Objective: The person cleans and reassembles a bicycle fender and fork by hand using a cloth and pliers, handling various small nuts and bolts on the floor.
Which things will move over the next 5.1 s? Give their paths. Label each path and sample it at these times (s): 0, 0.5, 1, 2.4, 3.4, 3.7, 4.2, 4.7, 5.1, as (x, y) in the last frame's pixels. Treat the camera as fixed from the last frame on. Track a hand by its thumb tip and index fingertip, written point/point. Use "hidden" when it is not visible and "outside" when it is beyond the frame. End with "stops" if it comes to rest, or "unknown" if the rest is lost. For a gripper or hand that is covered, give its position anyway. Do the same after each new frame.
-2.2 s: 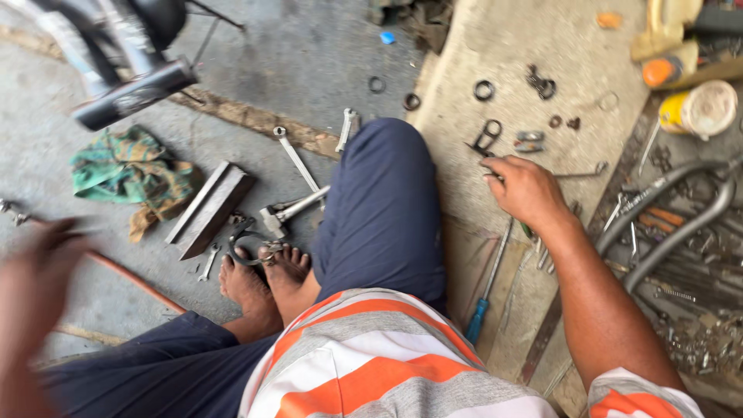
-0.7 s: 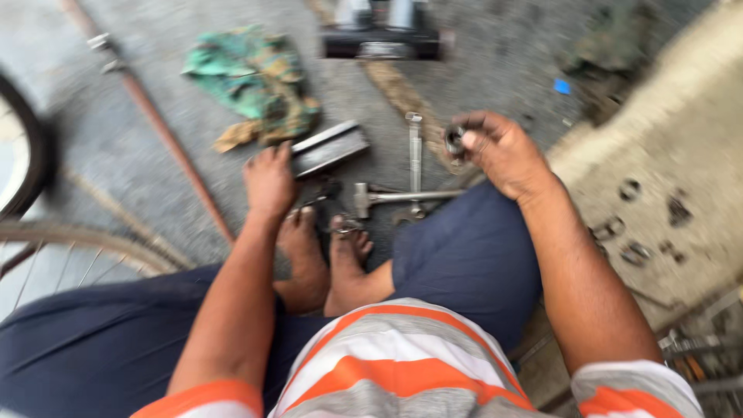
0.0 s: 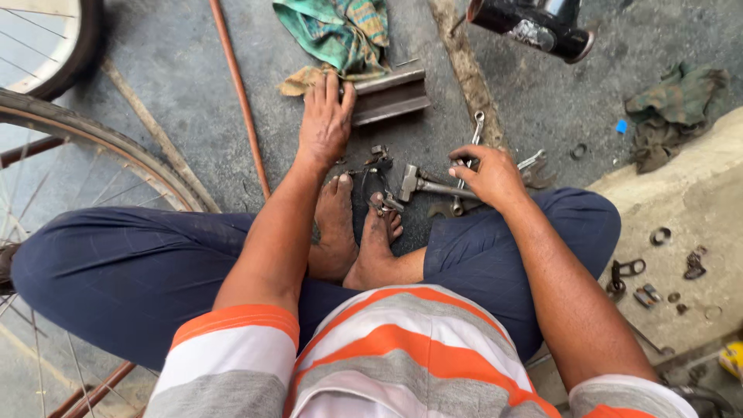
short steel rail block: (378, 99) (380, 109) (353, 113) (318, 100) (342, 109) stops
dark metal bearing cup: (462, 164) (469, 157) (378, 66) (372, 97) (398, 105) (413, 112) (369, 113) (373, 117) (388, 118)
left hand: (343, 115)/(346, 85) (357, 134)/(352, 96) (328, 109)/(330, 107) (336, 110)/(335, 107) (405, 124)/(403, 89) (419, 129)/(407, 107) (381, 124)/(374, 108) (384, 131)/(374, 105) (397, 132)/(386, 105)
right hand: (452, 176)/(455, 159) (452, 164)/(454, 147) (381, 89)/(383, 55) (398, 112)/(392, 97) (408, 101)/(411, 96) (419, 108)/(418, 105) (425, 162)/(418, 149) (437, 159)/(431, 145) (426, 140)/(426, 127)

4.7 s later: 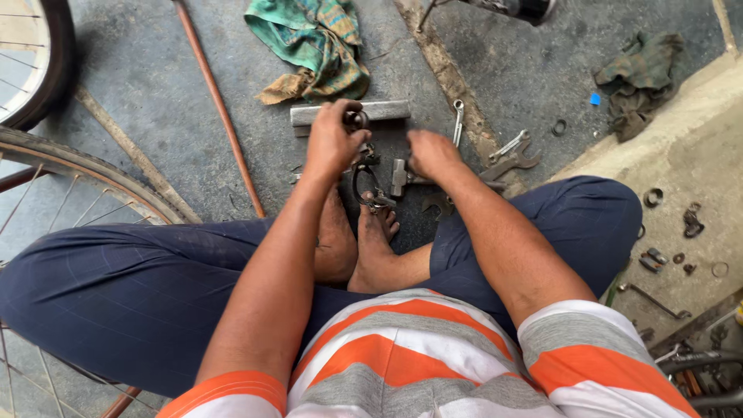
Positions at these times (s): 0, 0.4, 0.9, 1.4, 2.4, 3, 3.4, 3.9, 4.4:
dark metal bearing cup: (356, 120) (374, 121) (373, 120) (375, 120) hidden (365, 114) (367, 112) (370, 106) (369, 113)
steel punch: hidden hidden (384, 118) (377, 118) (361, 116) (343, 96) (360, 107) (359, 102) (363, 107)
left hand: (369, 134)/(356, 107) (383, 134)/(369, 107) (381, 130)/(365, 106) (372, 127)/(366, 111) (361, 123)/(362, 106) (355, 105)/(353, 93) (362, 118)/(363, 105) (366, 112)/(363, 102) (367, 113)/(365, 104)
right hand: (421, 157)/(414, 142) (410, 139)/(410, 126) (385, 127)/(388, 108) (373, 125)/(378, 110) (380, 122)/(377, 103) (376, 125)/(363, 95) (372, 124)/(368, 97) (368, 123)/(369, 95) (376, 125)/(370, 90)

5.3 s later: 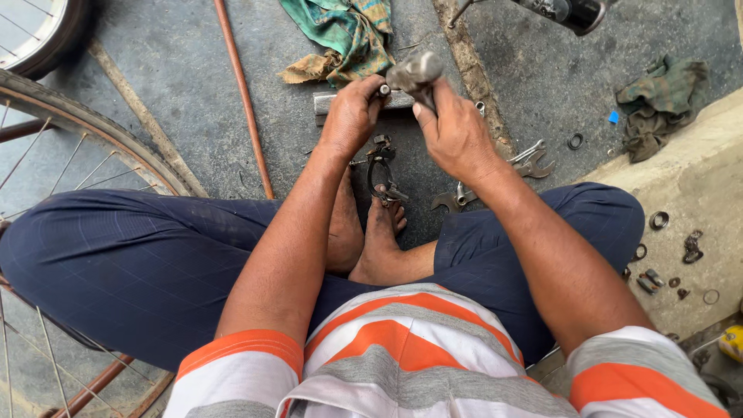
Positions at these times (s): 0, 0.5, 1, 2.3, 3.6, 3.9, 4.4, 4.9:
dark metal bearing cup: hidden hidden (357, 92) (369, 84) hidden (461, 188) (451, 186) (450, 140)
silver metal ring: hidden hidden hidden (448, 73) (686, 266) stops
steel punch: (383, 91) (375, 86) (346, 77) (377, 81) outside (631, 318) (640, 294) (651, 267)
metal-handled hammer: (420, 84) (406, 90) (429, 147) (467, 139) stops
dark olive rag: (659, 104) (659, 104) (659, 104) (659, 104) (659, 104) (659, 104) (659, 104) (678, 95)
left hand: (383, 99)/(386, 84) (375, 99)/(377, 81) (348, 73)/(348, 73) (357, 67)/(376, 75) (540, 211)/(536, 206) (472, 172)/(479, 181) (452, 187)/(457, 175) (440, 116)/(454, 136)
right hand: (420, 108)/(429, 94) (415, 115)/(429, 106) (432, 153)/(437, 147) (435, 85)/(443, 66) (621, 261)/(618, 252) (582, 313)/(581, 302) (654, 130)/(702, 87) (705, 108)/(715, 96)

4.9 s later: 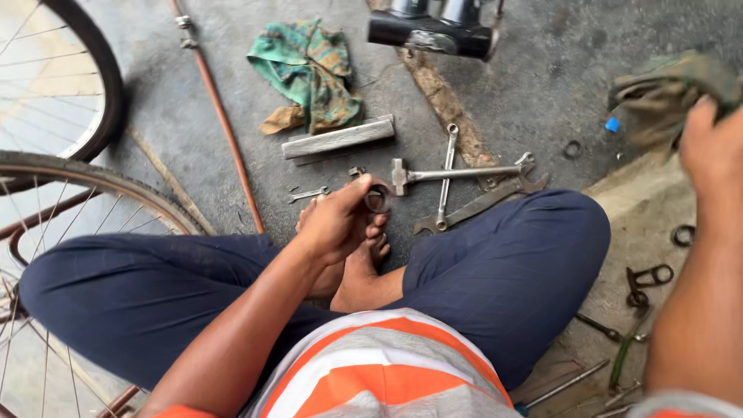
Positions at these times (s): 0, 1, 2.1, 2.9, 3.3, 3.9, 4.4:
dark metal bearing cup: (377, 199) (346, 203) (362, 212) (358, 207) (356, 204) (360, 213) (363, 220)
dark olive rag: (668, 102) (434, 224) (431, 224) (382, 252) (420, 258) (387, 245) (450, 226)
left hand: (362, 178)/(382, 194) (325, 188)/(358, 196) (349, 200)/(369, 198) (373, 212)/(382, 225) (345, 197)/(367, 193) (368, 212)/(377, 197) (346, 200)/(372, 203)
right hand: (705, 112)/(715, 97) (448, 196)/(447, 178) (468, 212)/(460, 188) (390, 250)/(393, 244) (422, 227)/(420, 210) (397, 249)/(391, 227) (459, 204)/(465, 186)

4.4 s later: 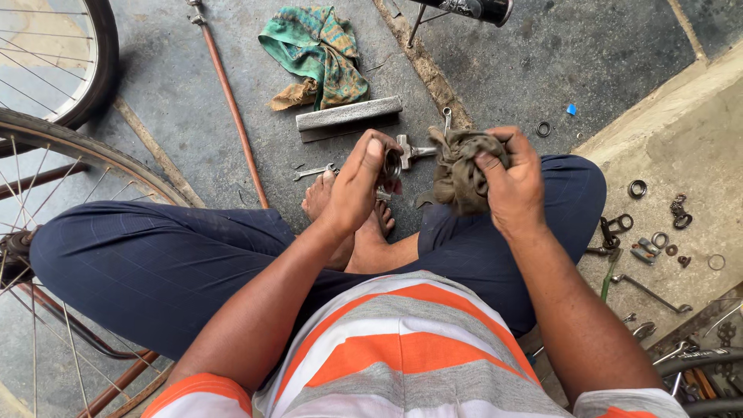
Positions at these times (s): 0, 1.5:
dark metal bearing cup: (391, 166) (431, 182)
dark olive rag: (467, 171) (447, 237)
left hand: (379, 144)/(397, 152) (428, 208)/(431, 160)
right hand: (475, 150)/(479, 135) (456, 194)/(449, 189)

